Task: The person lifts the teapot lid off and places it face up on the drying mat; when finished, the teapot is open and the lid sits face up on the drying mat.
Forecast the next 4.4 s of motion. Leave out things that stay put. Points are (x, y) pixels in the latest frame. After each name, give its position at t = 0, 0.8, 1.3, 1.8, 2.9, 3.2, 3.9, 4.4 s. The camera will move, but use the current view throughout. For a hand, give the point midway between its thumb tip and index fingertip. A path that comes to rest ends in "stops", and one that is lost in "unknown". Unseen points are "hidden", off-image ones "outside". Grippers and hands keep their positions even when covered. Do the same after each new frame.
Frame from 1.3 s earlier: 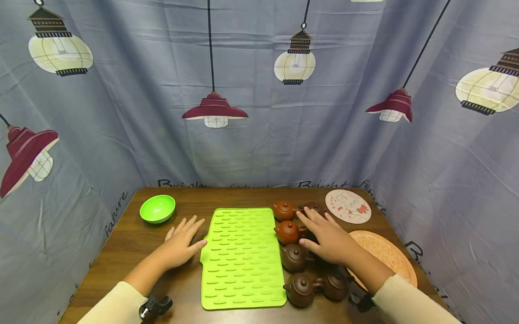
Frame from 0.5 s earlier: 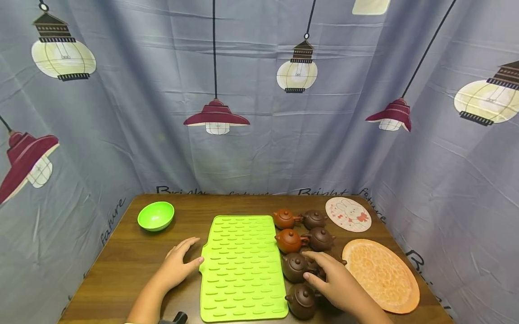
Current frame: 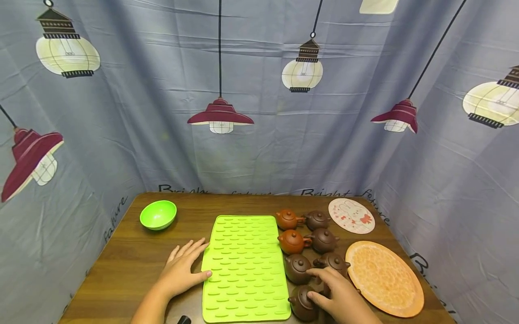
dark brown clay teapot lid: (307, 298) (306, 298) (306, 297) (305, 294) (292, 272) (283, 270) (257, 272) (239, 277)
right hand: (310, 285) (309, 299) (311, 300) (311, 296) (296, 271) (287, 271) (259, 273) (243, 280)

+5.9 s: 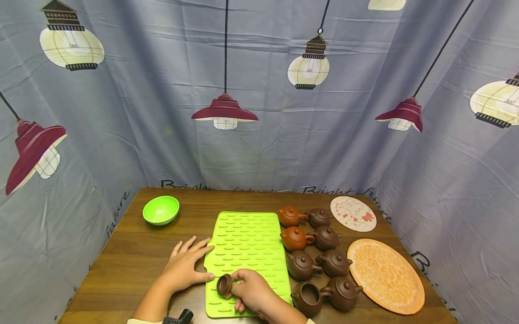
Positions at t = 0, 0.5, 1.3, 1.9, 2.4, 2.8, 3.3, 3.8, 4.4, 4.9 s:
right hand: (230, 289) (234, 291) (241, 285) (268, 272) (292, 268) (314, 265) (338, 267) (345, 276) (349, 287) (350, 289)

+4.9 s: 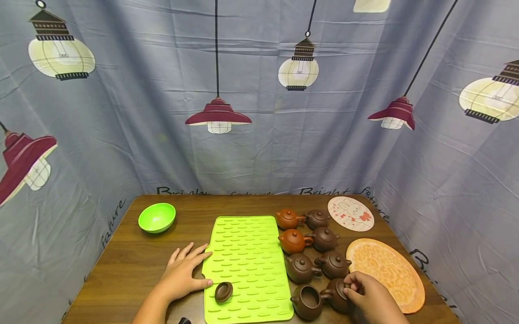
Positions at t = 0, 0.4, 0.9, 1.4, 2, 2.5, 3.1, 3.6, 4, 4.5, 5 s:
dark brown clay teapot lid: (345, 290) (345, 289) (339, 278) (333, 274) (320, 271) (304, 270) (282, 271) (263, 278) (254, 284) (255, 291) (254, 291)
right hand: (350, 290) (351, 288) (351, 282) (338, 274) (323, 271) (306, 269) (283, 272) (266, 279) (258, 284) (262, 294) (263, 293)

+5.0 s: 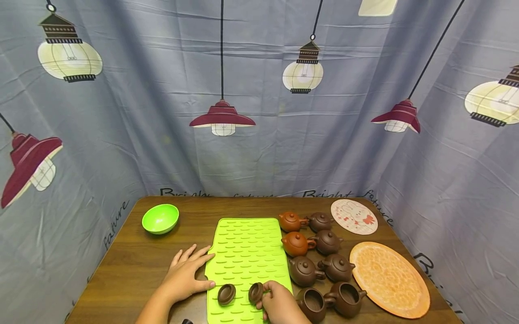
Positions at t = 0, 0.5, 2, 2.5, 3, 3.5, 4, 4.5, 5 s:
small dark brown teapot lid: (305, 267) (305, 267) (305, 267) (304, 266) (303, 265) (300, 261) (297, 258) (297, 255) (285, 251)
right hand: (265, 295) (270, 295) (310, 261) (308, 267) (310, 264) (308, 262) (306, 259) (302, 255) (290, 252)

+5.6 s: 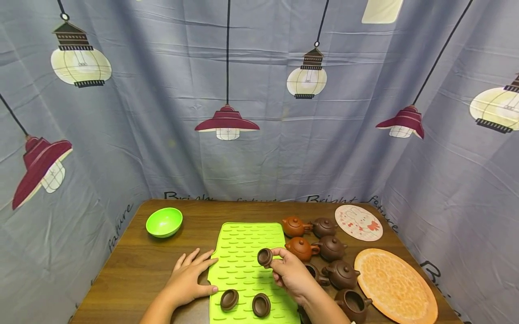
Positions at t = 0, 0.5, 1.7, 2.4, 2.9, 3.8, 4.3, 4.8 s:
small dark brown teapot lid: (264, 257) (244, 264) (233, 275) stops
right hand: (270, 258) (250, 266) (241, 278) (241, 279) (237, 281) (246, 276) (258, 272) (276, 265)

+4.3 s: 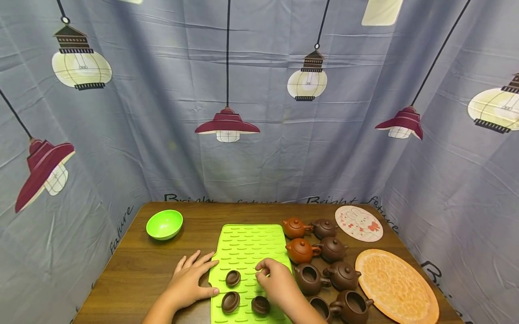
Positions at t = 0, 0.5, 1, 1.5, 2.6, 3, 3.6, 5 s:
small dark brown teapot lid: (345, 271) (345, 271) (345, 271) hidden (345, 269) (345, 270) (344, 265) (314, 248)
right hand: (260, 274) (277, 266) (300, 263) (321, 262) (348, 268) (352, 271) (353, 263) (317, 249)

